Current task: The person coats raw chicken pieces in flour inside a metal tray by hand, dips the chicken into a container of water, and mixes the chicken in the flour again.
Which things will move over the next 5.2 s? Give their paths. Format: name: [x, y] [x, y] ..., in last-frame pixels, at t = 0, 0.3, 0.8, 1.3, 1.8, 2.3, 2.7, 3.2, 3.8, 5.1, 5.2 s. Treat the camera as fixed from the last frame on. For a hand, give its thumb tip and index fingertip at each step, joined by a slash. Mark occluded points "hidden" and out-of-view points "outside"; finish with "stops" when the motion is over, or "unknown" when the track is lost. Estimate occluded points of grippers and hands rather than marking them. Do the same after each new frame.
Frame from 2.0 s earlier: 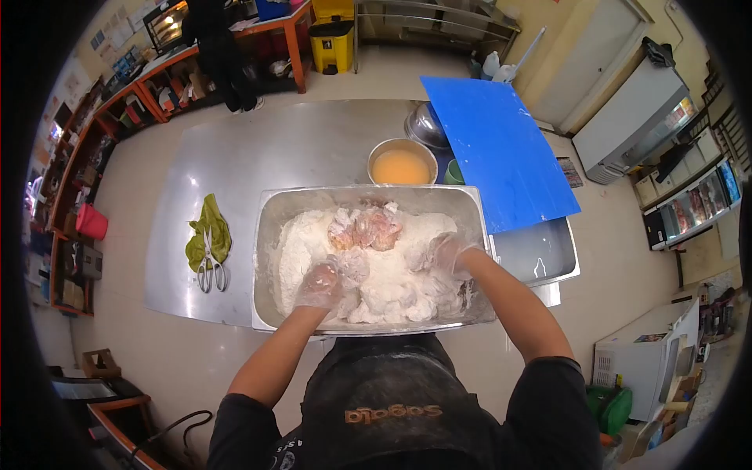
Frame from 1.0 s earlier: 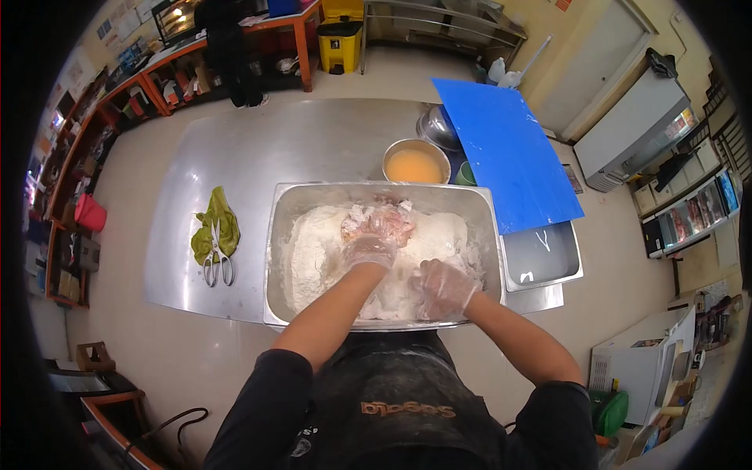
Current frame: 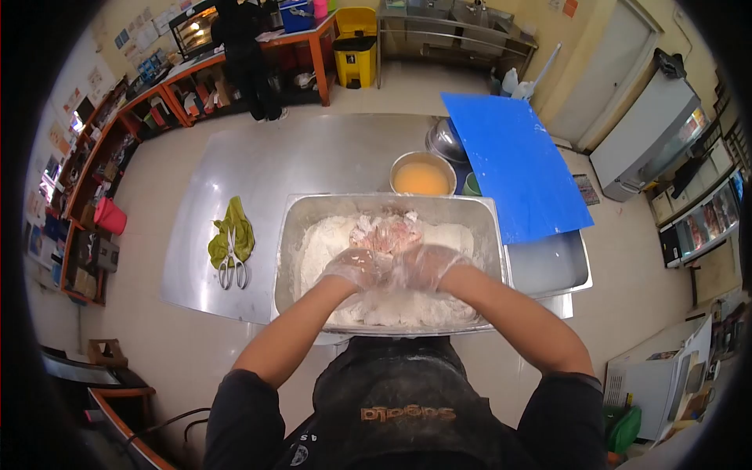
floured chicken piece: [402, 275] [412, 272] [468, 249] [561, 254] [537, 267] [542, 271] [568, 258] [575, 258] [579, 245] [430, 236] [430, 236]
floured chicken piece: [378, 274] [386, 273] [437, 236] [543, 260] [530, 275] [537, 270] [543, 265] [571, 268] [530, 255] [392, 240] [392, 240]
left hand: [375, 274]/[372, 271] [391, 276]/[385, 271] [463, 241]/[450, 237] [553, 261]/[545, 260] [539, 269]/[534, 268] [542, 270]/[537, 267] [560, 264]/[551, 264] [580, 268]/[574, 264] [539, 244]/[534, 256] [372, 296]/[365, 283] [372, 300]/[378, 281]
right hand: [407, 288]/[409, 275] [416, 278]/[420, 268] [510, 248]/[495, 233] [579, 247]/[576, 242] [557, 258]/[557, 251] [557, 261]/[558, 262] [584, 246]/[584, 249] [585, 250]/[584, 251] [582, 228]/[583, 231] [393, 294]/[387, 285] [401, 294]/[398, 286]

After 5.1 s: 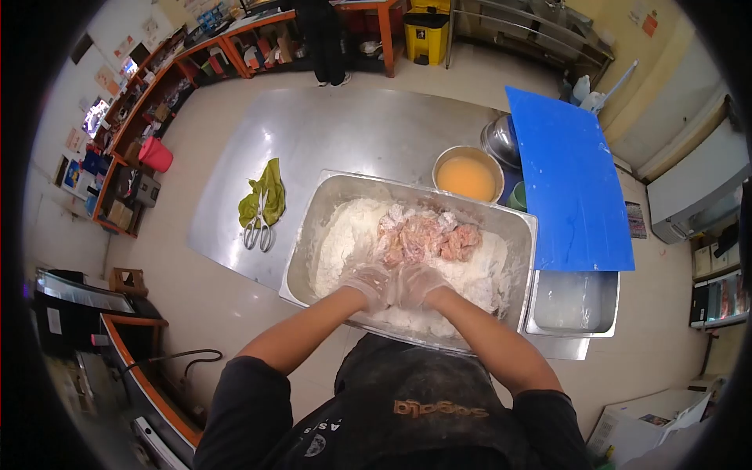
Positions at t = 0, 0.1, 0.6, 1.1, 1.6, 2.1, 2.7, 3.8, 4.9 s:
floured chicken piece: hidden hidden hidden hidden hidden hidden hidden [325, 288] [352, 282]
left hand: [383, 293]/[380, 277] [382, 297]/[394, 278] [399, 298]/[408, 290] [406, 288]/[411, 279] [398, 292]/[398, 281] [403, 276]/[394, 270] [406, 285]/[404, 281] [323, 292]/[327, 284] [353, 295]/[355, 290]
right hand: [407, 294]/[404, 283] [413, 298]/[413, 289] [463, 289]/[462, 270] [483, 297]/[481, 283] [463, 320]/[454, 302] [485, 300]/[481, 289] [466, 288]/[475, 275] [362, 290]/[366, 278] [418, 288]/[425, 285]

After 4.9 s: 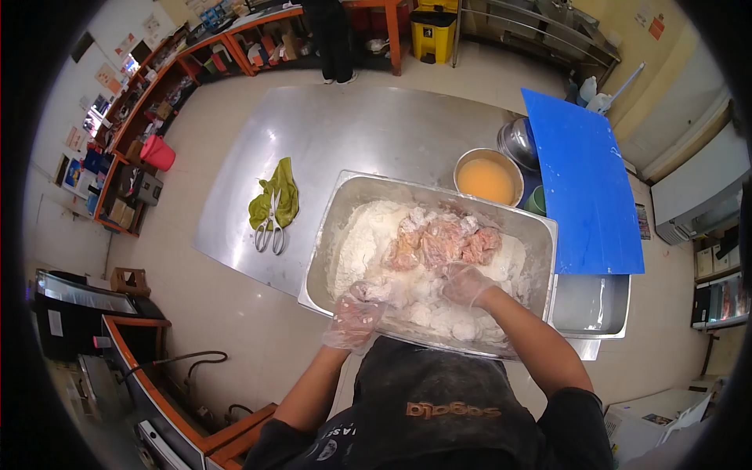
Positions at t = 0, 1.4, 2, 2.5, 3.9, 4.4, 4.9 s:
floured chicken piece: [378, 289] [364, 279] [371, 278] [385, 287] hidden hidden [457, 285]
floured chicken piece: hidden [431, 285] [425, 283] [447, 288] [475, 293] [470, 291] [488, 292]
left hand: [380, 303]/[382, 297] [369, 290]/[366, 275] [373, 293]/[370, 275] [380, 303]/[385, 295] [445, 292]/[441, 288] [431, 300]/[419, 289] [460, 283]/[470, 252]
right hand: [443, 293]/[449, 290] [444, 331]/[434, 324] [424, 284]/[430, 283] [453, 291]/[448, 280] [481, 298]/[482, 290] [476, 292]/[474, 290] [492, 289]/[483, 263]

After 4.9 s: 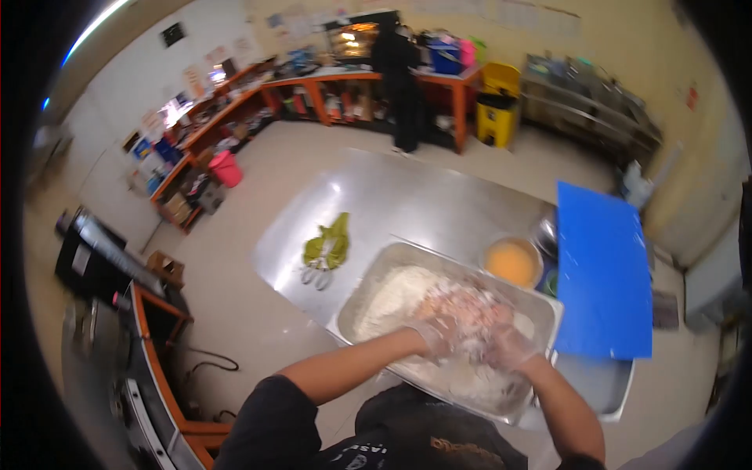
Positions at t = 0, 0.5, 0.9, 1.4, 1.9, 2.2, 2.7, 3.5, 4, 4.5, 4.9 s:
floured chicken piece: [458, 341] [587, 367] [583, 381] [587, 379] [591, 377] [593, 375] [612, 390] [470, 306] [448, 299] stops
floured chicken piece: [479, 348] [605, 368] [595, 387] [597, 386] [600, 385] [601, 385] [615, 386] [524, 323] [475, 302] stops
left hand: [461, 339]/[476, 317] [593, 379]/[586, 365] [593, 392]/[588, 385] [585, 387]/[585, 383] [588, 387]/[585, 386] [597, 379]/[595, 377] [614, 401]/[615, 388] [477, 324]/[477, 314] [426, 365]/[425, 356] [429, 360]/[428, 352] [440, 368]/[440, 351]
right hand: [483, 346]/[481, 324] [615, 376]/[617, 357] [603, 391]/[604, 383] [590, 390]/[589, 384] [595, 382]/[596, 379] [615, 386]/[620, 380] [619, 388]/[623, 383] [538, 324]/[540, 309] [451, 368]/[451, 359] [493, 373]/[486, 357] [491, 359]/[491, 344]

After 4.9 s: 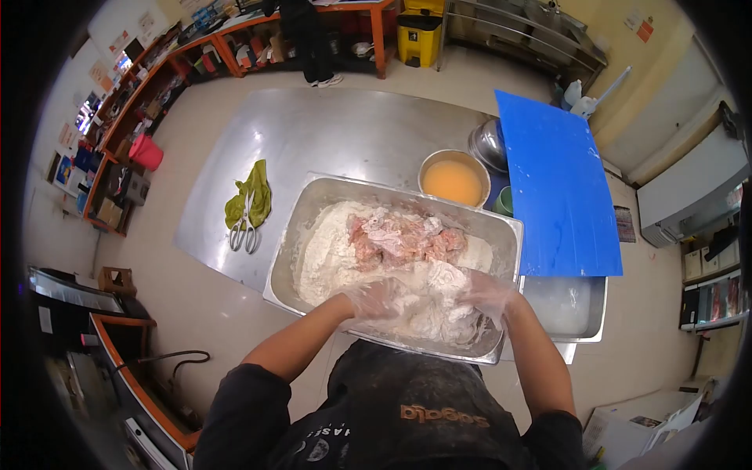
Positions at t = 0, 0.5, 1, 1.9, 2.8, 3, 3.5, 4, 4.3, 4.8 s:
floured chicken piece: hidden hidden [384, 300] [392, 295] [362, 301] [361, 300] [362, 299] stops
left hand: [397, 316]/[393, 295] [376, 296]/[369, 288] [386, 304]/[385, 293] [398, 304]/[395, 296] [366, 314]/[360, 298] [365, 313]/[359, 301] [368, 313]/[358, 300] [371, 316]/[365, 307] [369, 313]/[360, 296] [373, 307]/[364, 291]
right hand: [453, 299]/[449, 279] [425, 295]/[440, 282] [456, 307]/[456, 286] [452, 287]/[461, 278] [433, 321]/[431, 316] [426, 310]/[433, 307] [448, 278]/[455, 274] [439, 315]/[439, 300] [457, 307]/[449, 295] [461, 285]/[472, 285]

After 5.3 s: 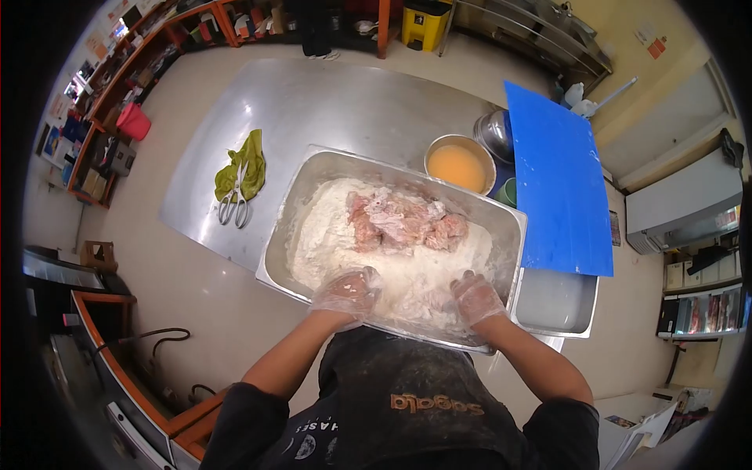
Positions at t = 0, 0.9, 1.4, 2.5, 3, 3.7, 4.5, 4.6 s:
floured chicken piece: [371, 281] [360, 282] [365, 281] [587, 295] [571, 302] [573, 299] [589, 314] [588, 319]
floured chicken piece: hidden [396, 293] [395, 289] [607, 299] [583, 301] [587, 302] [590, 310] [598, 311]
left hand: [378, 291]/[369, 281] [364, 288]/[352, 282] [367, 294]/[360, 276] [588, 306]/[571, 281] [563, 311]/[563, 307] [572, 306]/[565, 300] [587, 317]/[580, 312] [587, 320]/[581, 316]
right hand: [465, 300]/[460, 286] [428, 306]/[414, 290] [413, 297]/[414, 284] [616, 305]/[614, 282] [585, 303]/[588, 299] [588, 308]/[594, 299] [589, 313]/[598, 299] [596, 311]/[606, 302]

